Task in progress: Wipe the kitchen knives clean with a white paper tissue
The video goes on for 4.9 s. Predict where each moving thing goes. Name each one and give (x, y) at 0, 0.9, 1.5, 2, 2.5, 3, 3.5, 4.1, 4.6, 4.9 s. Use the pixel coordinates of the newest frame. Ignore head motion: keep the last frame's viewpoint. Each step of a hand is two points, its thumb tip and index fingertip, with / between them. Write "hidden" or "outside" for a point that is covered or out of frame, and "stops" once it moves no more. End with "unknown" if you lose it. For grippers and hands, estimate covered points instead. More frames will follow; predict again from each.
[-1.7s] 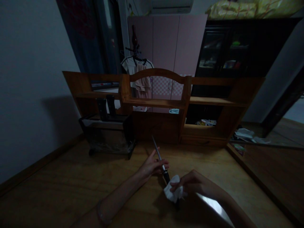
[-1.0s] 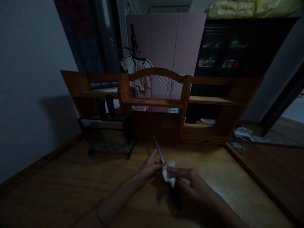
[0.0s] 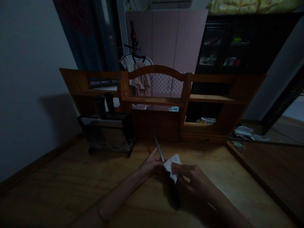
black-handled kitchen knife: (167, 172) (165, 169) (164, 158) (163, 158) (163, 158) (164, 160) (163, 158) (165, 161) stops
white paper tissue: (173, 167) (181, 162) (172, 172) (182, 163) (179, 168) (175, 173) (177, 168) (176, 166) (174, 170) (175, 170)
left hand: (166, 163)/(158, 147) (163, 156)/(159, 143) (157, 151)/(151, 140) (157, 151)/(152, 141) (157, 152)/(151, 141) (158, 153)/(153, 141) (157, 152)/(150, 142) (160, 153)/(154, 141) (160, 153)/(162, 150) (160, 155)/(161, 151)
right hand: (181, 178)/(169, 171) (186, 159)/(182, 161) (179, 164)/(176, 163) (186, 158)/(180, 158) unknown

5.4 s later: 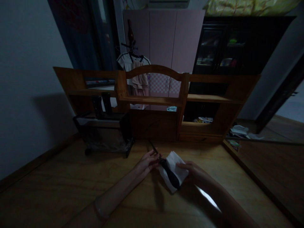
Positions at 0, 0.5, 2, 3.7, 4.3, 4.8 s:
white paper tissue: (173, 171) (172, 173) (177, 160) (174, 168) (167, 169) (177, 178)
right hand: (177, 164)/(174, 167) (178, 166)/(173, 170) (181, 161)/(178, 164) (182, 163)/(181, 169) (176, 176)/(166, 167) (186, 168)/(182, 171)

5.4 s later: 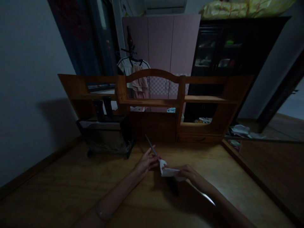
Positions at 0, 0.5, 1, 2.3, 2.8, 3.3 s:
white paper tissue: (169, 171) (174, 161) (172, 175) (173, 180) (169, 175) (169, 177)
right hand: (177, 173)/(169, 170) (180, 163)/(174, 163) (181, 171)/(179, 174) (182, 172)/(180, 178) (178, 172)/(174, 177) (177, 174)/(176, 184)

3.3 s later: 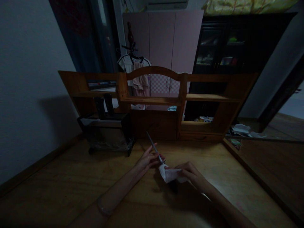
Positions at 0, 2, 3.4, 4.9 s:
white paper tissue: (170, 175) hidden (173, 181) (165, 167)

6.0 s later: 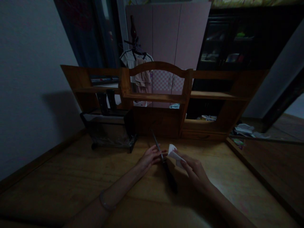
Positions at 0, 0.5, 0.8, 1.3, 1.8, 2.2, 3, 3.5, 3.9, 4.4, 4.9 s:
white paper tissue: (175, 155) (179, 154) (179, 154) (177, 154) (177, 154) (168, 161) (168, 160) (174, 161) (167, 162) (169, 166) (166, 163)
right hand: (182, 162)/(175, 154) (184, 158)/(177, 151) (184, 158)/(178, 150) (183, 159)/(176, 151) (183, 159)/(175, 151) (176, 170)/(169, 157) (177, 169)/(168, 159) (182, 165)/(175, 166) (174, 174)/(165, 163) (178, 175)/(168, 167) (175, 176)/(166, 164)

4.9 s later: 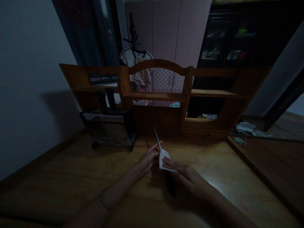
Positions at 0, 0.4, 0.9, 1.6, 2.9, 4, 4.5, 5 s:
white paper tissue: (166, 161) (167, 163) (174, 159) (174, 185) (181, 149) (178, 153) (177, 155) (179, 153)
right hand: (175, 175)/(166, 163) (176, 175)/(166, 164) (184, 166)/(174, 157) (184, 170)/(181, 175) (189, 148)/(183, 148) (184, 152)/(180, 152) (184, 153)/(177, 155) (185, 152)/(179, 154)

